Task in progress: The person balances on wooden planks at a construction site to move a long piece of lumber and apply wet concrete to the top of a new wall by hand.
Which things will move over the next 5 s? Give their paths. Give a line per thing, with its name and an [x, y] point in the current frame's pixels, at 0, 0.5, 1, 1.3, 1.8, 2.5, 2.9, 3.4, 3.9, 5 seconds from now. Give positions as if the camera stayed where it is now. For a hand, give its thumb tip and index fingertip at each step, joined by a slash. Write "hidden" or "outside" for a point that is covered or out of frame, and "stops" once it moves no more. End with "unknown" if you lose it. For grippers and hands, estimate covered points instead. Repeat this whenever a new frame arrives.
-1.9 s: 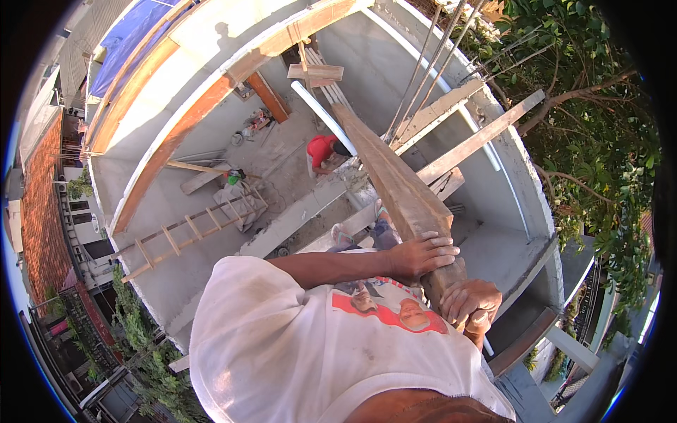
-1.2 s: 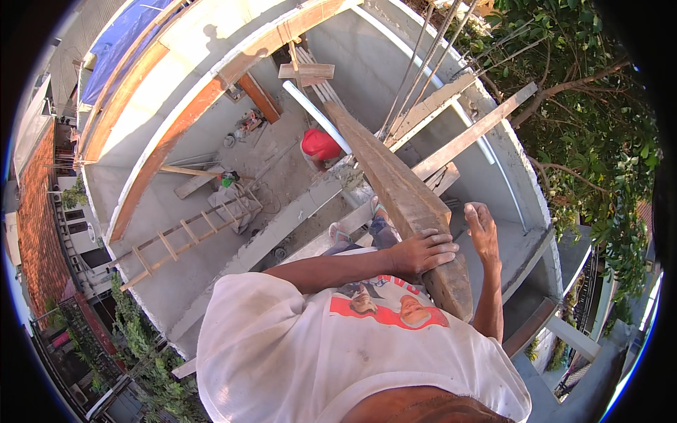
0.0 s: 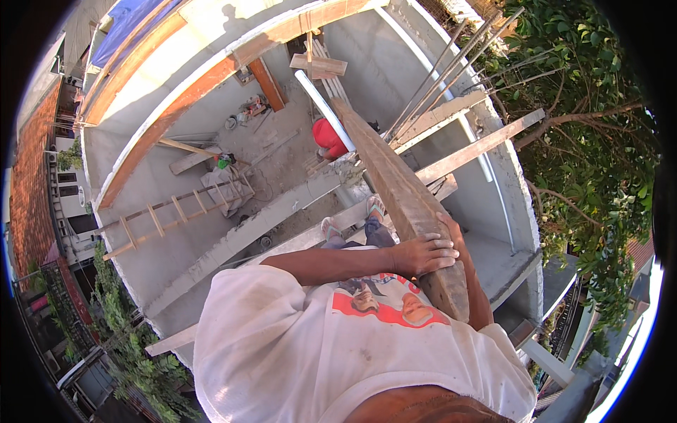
long brown wooden plank: [399, 187] [400, 188] [403, 187] [402, 187] [402, 190] [404, 188] [397, 183] [391, 175] stops
left hand: [432, 274]/[453, 261] [434, 273]/[455, 262] [435, 277]/[459, 263] [437, 276]/[459, 264] [441, 276]/[459, 264] [445, 285]/[468, 274] [453, 291]/[472, 277] [457, 290]/[474, 273] [388, 176]/[387, 194] [391, 170]/[397, 180]
right hand: [444, 209]/[436, 216] [448, 211]/[438, 217] [451, 224]/[445, 215] [451, 211]/[440, 217] [447, 214]/[434, 220] [448, 213]/[448, 231] [440, 193]/[437, 213] [433, 200]/[433, 216] [434, 204]/[434, 218] [431, 202]/[429, 216]

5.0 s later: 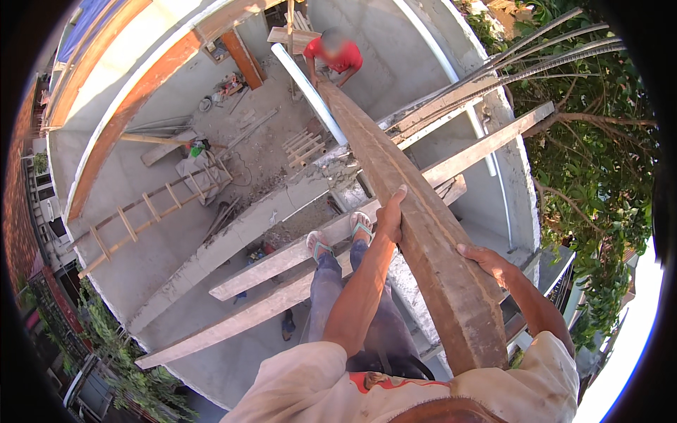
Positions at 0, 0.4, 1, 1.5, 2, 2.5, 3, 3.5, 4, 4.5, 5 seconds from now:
long brown wooden plank: [405, 190] [404, 189] [397, 194] [383, 174] [385, 175] [379, 165] [379, 160] [396, 164] [395, 167] [377, 170] [363, 159]
left hand: [403, 188]/[407, 196] [406, 188]/[409, 197] [436, 279]/[421, 279] [422, 310]/[413, 311] [374, 181]/[381, 191] [386, 208]/[385, 218] [392, 246]/[384, 251] [390, 174]/[391, 183] [385, 227]/[389, 227] [365, 248]/[369, 246] [356, 254]/[359, 250]
right hand: [460, 247]/[451, 258] [463, 248]/[454, 259] [476, 266]/[453, 281] [435, 274]/[421, 282] [441, 324]/[440, 317] [453, 274]/[419, 290] [426, 292]/[405, 293] [439, 334]/[418, 331] [421, 350]/[406, 346] [396, 346]/[387, 341] [379, 342]/[373, 339]

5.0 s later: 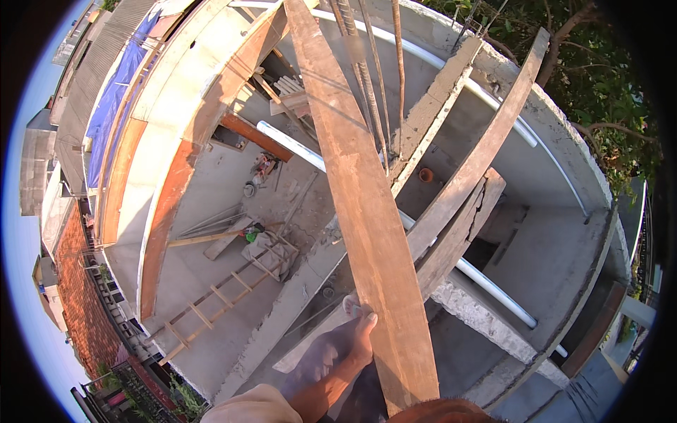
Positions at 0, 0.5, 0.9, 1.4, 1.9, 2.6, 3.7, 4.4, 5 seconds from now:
long brown wooden plank: [364, 206] [359, 208] [349, 212] [333, 220] [319, 223] [321, 226] [334, 258] [380, 211] [386, 189]
left hand: [373, 317]/[383, 309] [371, 316]/[374, 304] [363, 307]/[377, 297] [350, 308]/[368, 297] [345, 314]/[365, 303] [353, 311]/[373, 301] [336, 303]/[357, 288] [367, 225]/[381, 211] [382, 206]/[395, 198]
right hand: [439, 395]/[435, 391] [430, 393]/[426, 390] [433, 394]/[427, 391] [448, 391]/[442, 389] [463, 389]/[459, 388] [472, 393]/[471, 382] [476, 353]/[476, 364] [503, 253]/[503, 267] [504, 226]/[503, 234]

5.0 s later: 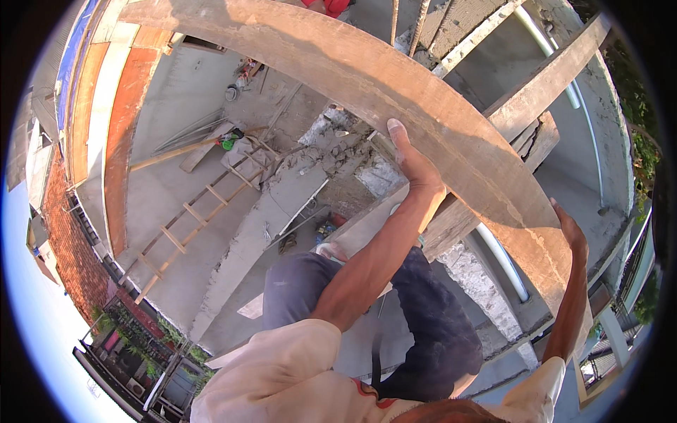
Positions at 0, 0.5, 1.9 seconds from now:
long brown wooden plank: [397, 95] [403, 84] [373, 80]
left hand: [389, 123]/[411, 112] [396, 111]/[410, 125] [412, 155]/[402, 125]
right hand: [553, 201]/[544, 207] [537, 175]/[532, 183] [478, 172]/[499, 156]

